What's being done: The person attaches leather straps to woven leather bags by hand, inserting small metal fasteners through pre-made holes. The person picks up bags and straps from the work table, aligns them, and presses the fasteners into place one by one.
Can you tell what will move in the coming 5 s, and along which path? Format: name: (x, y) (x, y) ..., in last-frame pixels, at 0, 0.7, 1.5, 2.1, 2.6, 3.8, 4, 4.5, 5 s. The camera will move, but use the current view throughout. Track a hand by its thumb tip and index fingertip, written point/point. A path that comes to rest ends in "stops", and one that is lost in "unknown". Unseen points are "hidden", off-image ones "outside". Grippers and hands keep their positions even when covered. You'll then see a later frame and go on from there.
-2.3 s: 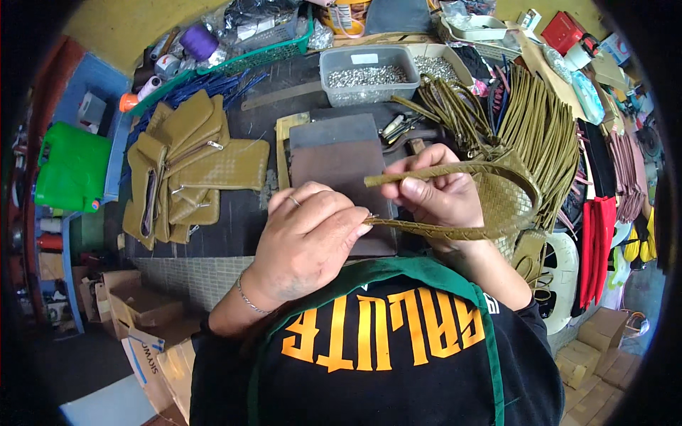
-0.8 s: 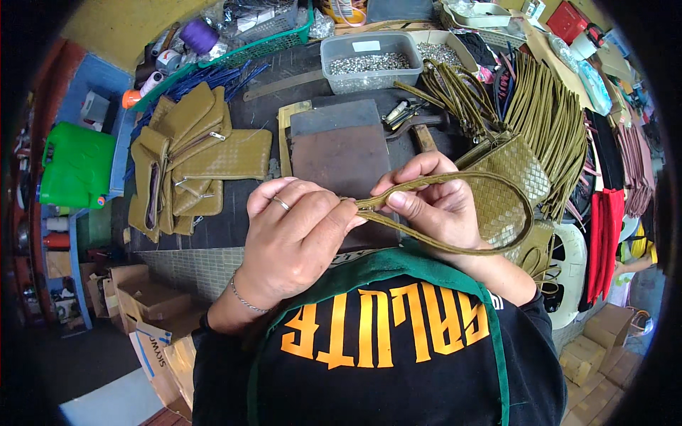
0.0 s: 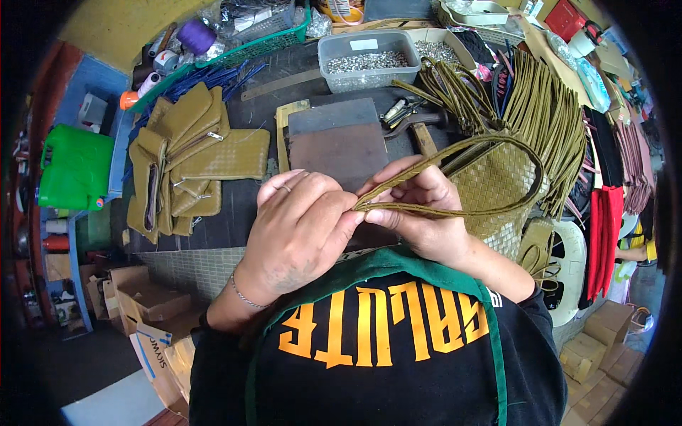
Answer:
olive leather strap: (538, 168) (463, 48) (553, 183) (552, 163) (547, 163) (549, 211) (550, 176) (547, 129) (502, 283)
olive woven leather bag: hidden (301, 275) (300, 279) (299, 284) hidden hidden (286, 291) hidden hidden
left hand: (354, 218)/(349, 206) (346, 193)/(343, 193) (353, 188)/(351, 190) (352, 190)/(346, 190) (348, 187)/(342, 187) (352, 198)/(351, 196) (350, 202)/(349, 196) (371, 219)/(361, 200) (348, 217)/(352, 199)
right hand: (374, 215)/(377, 177) (369, 205)/(382, 177) (372, 211)/(375, 195) (365, 211)/(377, 200) (366, 210)/(372, 200) (364, 211)/(375, 203) (365, 215)/(381, 200) (375, 209)/(383, 177) (378, 225)/(381, 207)

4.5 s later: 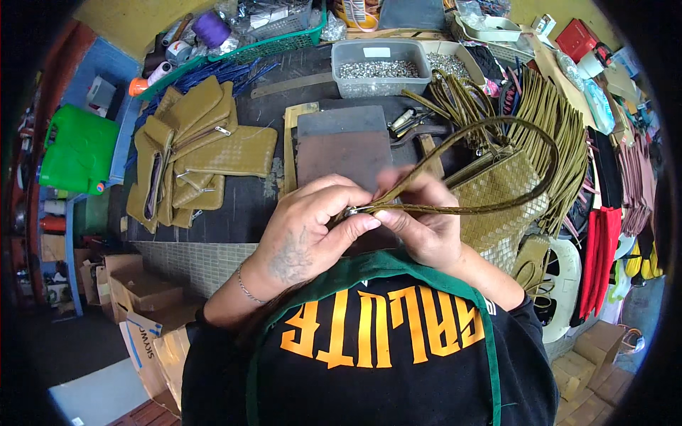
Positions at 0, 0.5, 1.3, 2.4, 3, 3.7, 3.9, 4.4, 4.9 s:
olive leather strap: (552, 149) (499, 295) (499, 306) (519, 238) (529, 279) (510, 323) (510, 325) (498, 351) (547, 295)
left hand: (375, 225)/(367, 205) (352, 221)/(358, 203) (351, 229)/(353, 208) (364, 241)/(368, 229) (373, 243)/(378, 231) (367, 259)/(377, 241) (367, 259)/(376, 238) (363, 254)/(371, 236) (365, 241)/(369, 223)
right hand: (380, 215)/(390, 184) (382, 230)/(386, 213) (372, 236)/(376, 212) (403, 83)/(402, 81) (404, 63)/(402, 60) (394, 239)/(385, 230) (396, 240)/(387, 231) (399, 253)/(389, 239) (384, 247)/(384, 225)

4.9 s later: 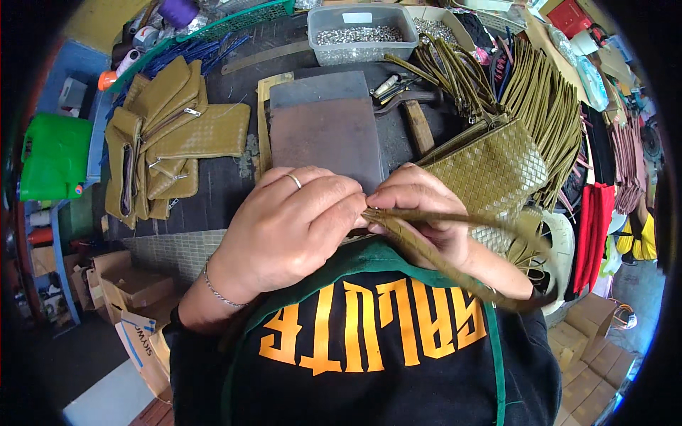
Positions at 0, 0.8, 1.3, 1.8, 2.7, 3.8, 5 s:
olive leather strap: (554, 282) (519, 79) (322, 54) (447, 10) (533, 158) hidden hidden
olive woven leather bag: hidden (276, 274) (290, 253) (286, 250) (285, 251) (458, 177) (458, 177)
olive woven leather bag: (205, 132) (205, 132) (205, 132) (205, 132) (205, 132) (209, 143) (346, 114)
small metal fastener: hidden hidden hidden (365, 171) (353, 148) hidden hidden
left hand: (351, 223)/(354, 203) (360, 188)/(361, 152) (351, 165)/(354, 198) (347, 156)/(358, 184) (329, 159)/(339, 167) (228, 96)/(222, 102) (319, 164)/(294, 163)
right hand: (372, 229)/(371, 204) (353, 175)/(351, 166) (391, 128)/(375, 117) (382, 151)/(373, 116) (378, 157)/(388, 105) (514, 113)/(516, 118) (415, 79)/(423, 41)

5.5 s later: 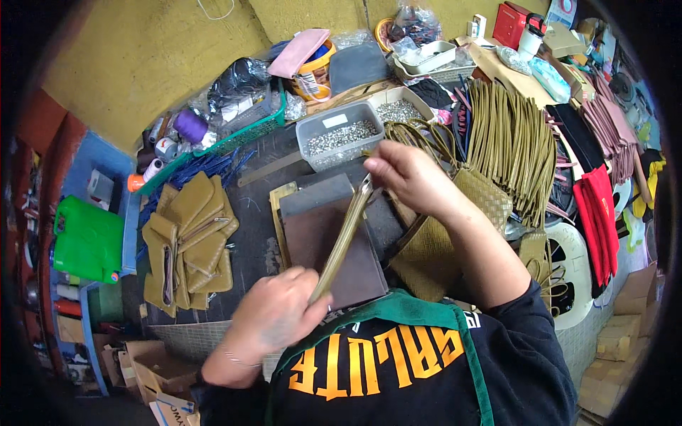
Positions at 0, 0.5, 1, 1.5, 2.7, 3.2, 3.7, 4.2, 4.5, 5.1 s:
olive woven leather bag: (343, 243) (327, 288) (327, 284) (333, 297) (362, 287) (360, 282) (356, 284) (345, 286) (336, 288) (324, 290)
olive leather strap: hidden hidden hidden (494, 157) (459, 147) (468, 155) (467, 157) (447, 166) (425, 168) (409, 175)
left hand: (319, 297)/(298, 292) (353, 230)/(353, 237) (354, 232)/(361, 240) (385, 241)/(390, 207) (391, 229)/(395, 245) (368, 228)/(384, 214) (369, 234)/(382, 220) (344, 227)/(345, 217) (314, 216)/(324, 206) (299, 191)/(317, 198)
right hand: (364, 165)/(375, 170) (380, 197)/(393, 189) (524, 174)/(533, 183) (518, 134)/(511, 128) (487, 109)/(479, 104) (500, 124)/(489, 108) (500, 127)/(491, 108) (508, 135)/(512, 118) (503, 139)/(506, 131) (508, 184)/(512, 179)

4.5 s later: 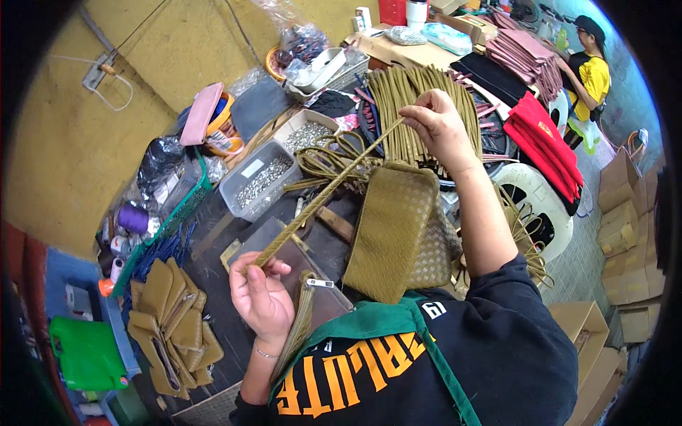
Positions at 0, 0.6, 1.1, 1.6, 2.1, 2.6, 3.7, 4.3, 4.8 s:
olive woven leather bag: (296, 325) (292, 329) (288, 340) (295, 351) (301, 341) (300, 346) (276, 364) (289, 351) (275, 360)
olive leather strap: (332, 186) (324, 197) (351, 145) (347, 142) (340, 189) (341, 186) (243, 241) (256, 226) (229, 224)
left hand: (248, 270)/(256, 257) (236, 249)/(254, 249) (307, 278)/(305, 269) (335, 281)/(340, 283) (333, 275)/(333, 274) (335, 281)/(330, 282) (264, 285)/(274, 285) (280, 262)/(289, 263) (259, 269)/(262, 270)
right hand: (407, 121)/(406, 113) (428, 162)/(431, 156) (359, 182)/(355, 183) (344, 192)/(338, 185) (338, 238)/(331, 227) (332, 250)/(328, 235) (301, 145)/(300, 141) (321, 130)/(321, 129) (270, 206)/(266, 204)

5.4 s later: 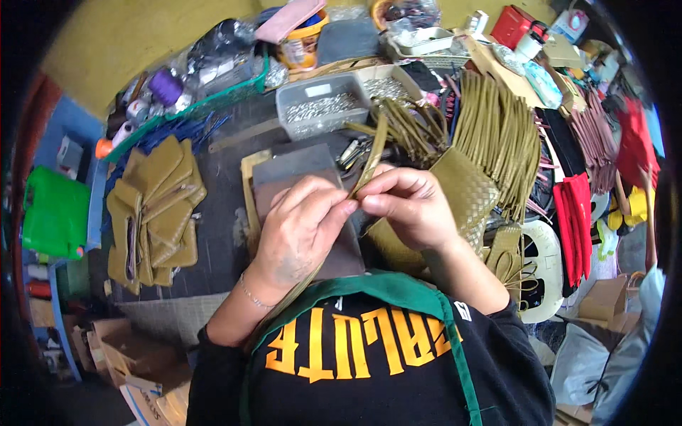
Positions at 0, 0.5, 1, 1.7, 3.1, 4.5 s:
olive woven leather bag: (286, 301) (299, 297) hidden hidden hidden hidden
olive leather strap: (378, 138) (394, 149) (390, 168) (529, 209) (530, 219) (503, 299)
left hand: (350, 208)/(343, 200) (347, 224)/(340, 214) (362, 254)/(348, 252) (372, 267)/(369, 255) (361, 253)/(355, 240) (357, 262)/(363, 248)
right hand: (368, 202)/(362, 195) (352, 216)/(352, 206) (407, 138)/(400, 117) (435, 178)/(432, 163) (381, 260)/(388, 206) (368, 260)/(383, 251)

